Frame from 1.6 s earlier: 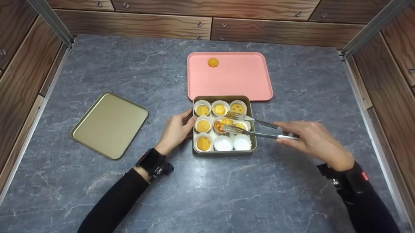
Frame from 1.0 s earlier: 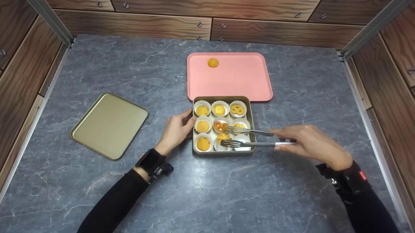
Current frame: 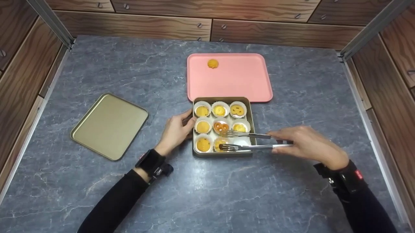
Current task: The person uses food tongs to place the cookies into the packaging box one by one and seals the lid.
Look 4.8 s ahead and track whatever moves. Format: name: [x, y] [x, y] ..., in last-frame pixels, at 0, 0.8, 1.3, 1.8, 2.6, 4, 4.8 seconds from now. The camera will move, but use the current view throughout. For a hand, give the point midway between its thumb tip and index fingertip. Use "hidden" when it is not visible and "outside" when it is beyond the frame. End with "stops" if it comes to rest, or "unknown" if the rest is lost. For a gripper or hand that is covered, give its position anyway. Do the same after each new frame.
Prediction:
metal food tongs: [259, 141] [263, 98] [250, 74] [238, 64] [228, 61] [231, 66] [232, 68]
round ridged golden cookie: [213, 63] [213, 63] [213, 63] [213, 63] [212, 54] [215, 59] [215, 61]
left hand: [200, 116] [201, 116] [202, 111] [202, 107] stops
right hand: [274, 145] [278, 109] [265, 90] [253, 79] [240, 76] [245, 82] [246, 84]

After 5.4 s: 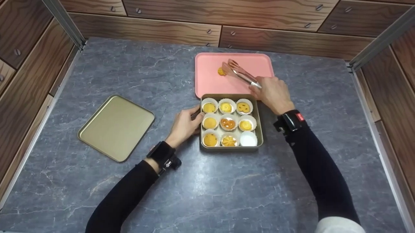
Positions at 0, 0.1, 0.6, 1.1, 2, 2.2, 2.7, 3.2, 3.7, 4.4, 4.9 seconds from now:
metal food tongs: [244, 76] [244, 77] [239, 76] [245, 77] [246, 82] [249, 81] [262, 85] [268, 99] [275, 114] [281, 129] [285, 139]
round ridged golden cookie: [222, 71] [222, 71] [223, 70] [225, 75] [230, 74] [232, 73] [243, 73] [244, 85] [246, 98] [248, 116] [249, 131]
right hand: [258, 92] [259, 94] [253, 93] [259, 94] [261, 97] [263, 97] [274, 99] [282, 110] [290, 123] [296, 138] [300, 146]

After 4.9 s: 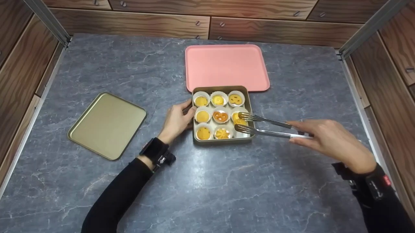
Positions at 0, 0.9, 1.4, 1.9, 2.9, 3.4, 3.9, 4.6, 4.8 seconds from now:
metal food tongs: [277, 128] [279, 128] [277, 125] [288, 104] [298, 107] [297, 110] [297, 113] [302, 120] [302, 120]
round ridged golden cookie: [241, 123] [242, 130] stops
left hand: [200, 106] [200, 106] [201, 106] [201, 106] [201, 106] [201, 106] [200, 106] [177, 102] [157, 101]
right hand: [292, 135] [291, 133] [288, 131] [302, 116] [308, 119] [304, 124] [304, 126] [270, 125] [258, 129]

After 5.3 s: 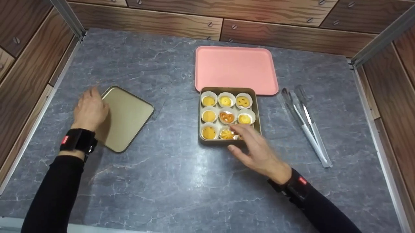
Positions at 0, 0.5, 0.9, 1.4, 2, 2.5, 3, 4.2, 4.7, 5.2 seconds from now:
square gold tin lid: [118, 118] [122, 120] [138, 93] [193, 91] [217, 85] [225, 92] [231, 98] [231, 109] [231, 113] [231, 113]
left hand: [110, 99] [107, 107] [123, 92] [170, 91] [190, 90] [198, 95] [201, 99] [210, 113] [209, 116] [209, 118]
right hand: [236, 139] [224, 137] [229, 130] [233, 107] [251, 99] [264, 99] [269, 102] [261, 105] [262, 108] [262, 115]

